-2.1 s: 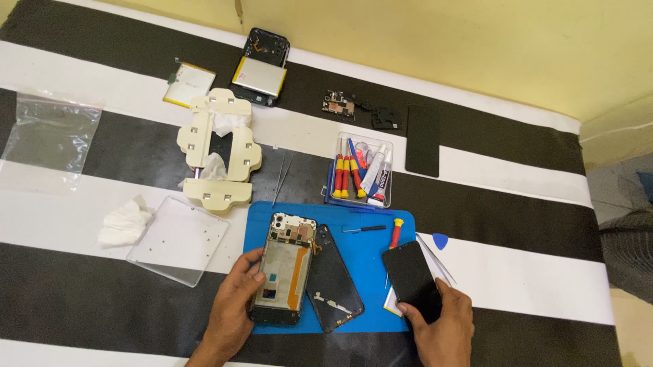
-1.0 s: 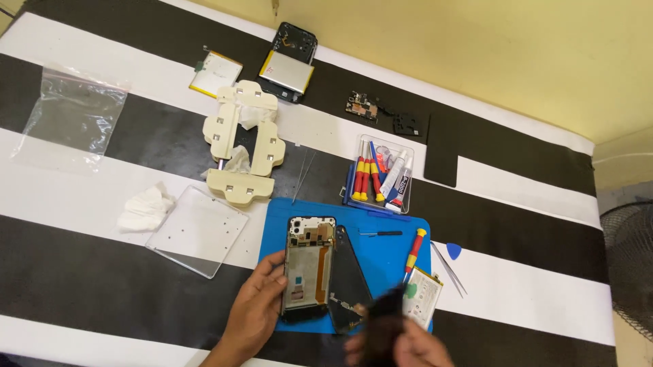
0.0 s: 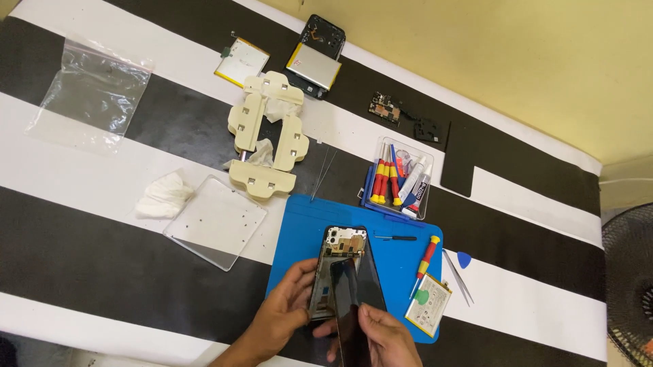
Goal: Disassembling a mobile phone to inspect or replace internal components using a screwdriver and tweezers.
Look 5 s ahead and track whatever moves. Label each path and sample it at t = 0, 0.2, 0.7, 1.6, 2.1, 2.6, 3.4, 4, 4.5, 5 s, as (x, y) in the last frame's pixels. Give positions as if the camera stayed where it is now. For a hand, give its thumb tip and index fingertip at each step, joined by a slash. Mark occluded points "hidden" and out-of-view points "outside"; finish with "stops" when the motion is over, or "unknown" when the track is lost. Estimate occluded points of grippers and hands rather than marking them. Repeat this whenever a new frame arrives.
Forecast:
phone chassis with orange flex cable: (335, 275) (332, 273) (327, 280) (326, 281) (305, 279) (312, 281) (306, 274) (306, 274) (309, 278) (312, 279)
black display panel with flex cable: (351, 314) (343, 311) (393, 328) (364, 316) (382, 305) (370, 302) (440, 332) (462, 351) (401, 311) (385, 303)
blue phone back cover with black interior: (371, 282) (371, 282) (371, 282) (371, 282) (371, 282) (371, 282) (374, 281) (371, 278) (361, 281) (351, 281)
small silver metal bracket: (380, 312) (380, 312) (380, 312) (380, 312) (380, 312) (380, 312) (380, 312) (427, 295) (415, 286) (404, 278)
left hand: (311, 311)/(323, 261) (311, 308)/(326, 261) (310, 284)/(313, 256) (344, 311)/(302, 240) (310, 287)/(285, 252) (313, 298)/(295, 258) (356, 302)/(360, 291) (380, 289)/(390, 277) (302, 288)/(279, 252) (292, 288)/(285, 256)
right hand: (359, 302)/(329, 306) (357, 304)/(353, 319) (400, 329)/(384, 340) (384, 315)/(383, 291) (399, 298)/(385, 283) (388, 294)/(377, 276) (456, 330)/(444, 306) (477, 347)/(438, 334) (416, 302)/(401, 282) (403, 296)/(399, 278)

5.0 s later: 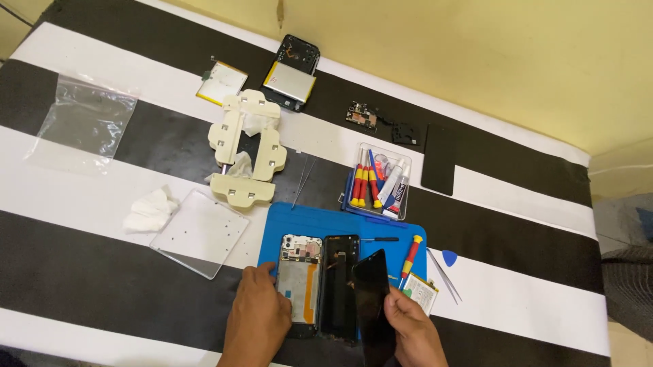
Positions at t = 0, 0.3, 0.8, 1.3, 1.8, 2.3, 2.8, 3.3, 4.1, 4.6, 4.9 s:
phone chassis with orange flex cable: (299, 285) (308, 291) (320, 281) (333, 270) (319, 284) (323, 290) (327, 298) (353, 276) (359, 261) (351, 259) (346, 250)
black display panel with flex cable: (373, 306) (356, 310) (376, 322) (346, 339) (384, 326) (380, 326) (371, 321) (357, 304) (356, 309) (344, 308) (338, 302)
blue phone back cover with black interior: (339, 285) (328, 287) (312, 286) (328, 274) (296, 285) (298, 283) (305, 287) (349, 286) (315, 292) (309, 275) (305, 258)
left hand: (279, 295)/(273, 264) (289, 297)/(289, 280) (298, 286)/(294, 267) (320, 271)/(350, 264) (300, 269)/(349, 256) (310, 279)/(340, 260) (301, 294)/(330, 276) (366, 312)/(355, 260) (319, 276)/(318, 263) (308, 278)/(291, 236) (310, 288)/(304, 249)
right hand: (389, 298)/(387, 280) (370, 299)/(361, 281) (383, 309)/(358, 289) (368, 336)/(338, 304) (392, 320)/(375, 318) (391, 328)/(385, 315) (388, 320)/(391, 312) (362, 305)/(359, 278) (370, 300)/(359, 284) (355, 298)/(353, 304) (352, 292)/(347, 296)

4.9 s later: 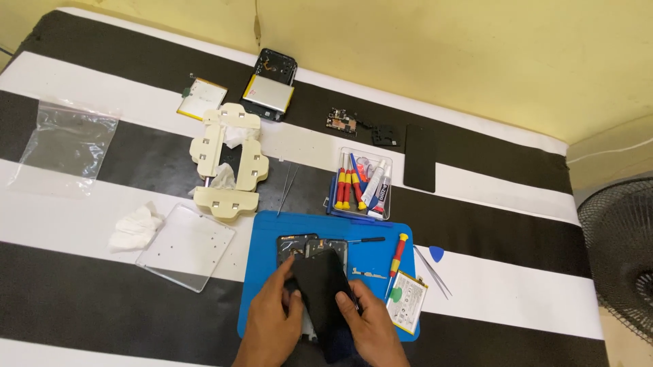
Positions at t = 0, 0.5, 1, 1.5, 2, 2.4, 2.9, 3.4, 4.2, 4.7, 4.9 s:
phone chassis with orange flex cable: (331, 252) (323, 241) (313, 241) hidden hidden hidden hidden hidden hidden hidden hidden
black display panel with flex cable: (326, 304) (322, 299) (317, 298) (318, 294) (313, 294) (311, 292) (313, 283) (309, 283) (304, 286) (291, 282) (288, 281)
blue phone back cover with black interior: (289, 266) (289, 266) (289, 266) (289, 266) (289, 266) (289, 266) (289, 266) (289, 266) (289, 266) (322, 277) (323, 277)
left hand: (297, 292)/(289, 254) (306, 286)/(307, 274) (287, 280)/(300, 278) (297, 284)/(304, 282) (292, 281)/(293, 273) (291, 278)/(293, 269) (295, 281)/(294, 267) (297, 286)/(292, 268) (304, 298)/(278, 263) (314, 294)/(266, 256) (309, 292)/(263, 252)
right hand: (339, 292)/(335, 297) (336, 289)/(330, 289) (334, 287)/(326, 284) (331, 281)/(341, 265) (335, 284)/(335, 265) (315, 350)/(335, 291) (321, 334)/(343, 292) (327, 321)/(337, 295) (316, 326)/(318, 302) (293, 332)/(307, 299) (289, 339)/(302, 296)

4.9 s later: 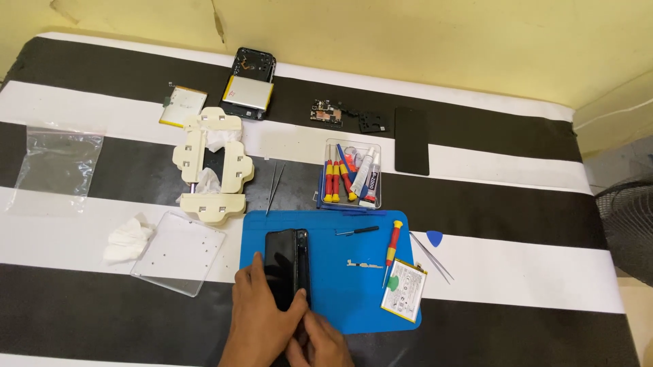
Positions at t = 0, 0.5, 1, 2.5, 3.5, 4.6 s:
phone chassis with orange flex cable: hidden (260, 272) (274, 274) (305, 291) (314, 297) (315, 295)
black display panel with flex cable: (282, 280) (253, 273) hidden hidden hidden hidden
blue phone back cover with black interior: (302, 275) (281, 281) (300, 282) (332, 285) (336, 288) (335, 291)
left hand: (303, 289)/(255, 254) (261, 290)/(263, 269) (277, 288)/(282, 266) (297, 294)/(282, 259) (302, 309)/(292, 276) (299, 301)/(296, 280)
right hand: (286, 337)/(298, 294) (278, 316)/(284, 293) (294, 316)/(316, 283) (332, 298)/(340, 263) (329, 308)/(338, 282) (331, 314)/(341, 285)

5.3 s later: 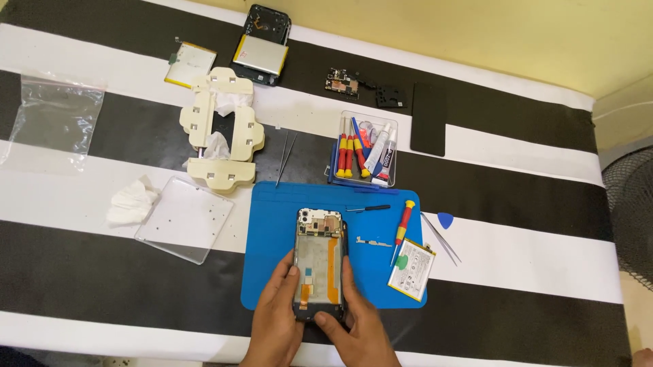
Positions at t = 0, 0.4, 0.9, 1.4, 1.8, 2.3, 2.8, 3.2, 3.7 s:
left hand: (292, 268)/(294, 251) (293, 271)/(297, 251) (298, 269)/(302, 247) (308, 274)/(302, 246) (316, 292)/(299, 249) (307, 294)/(297, 250) (308, 283)/(296, 246) (307, 277)/(298, 244) (305, 275)/(298, 244)

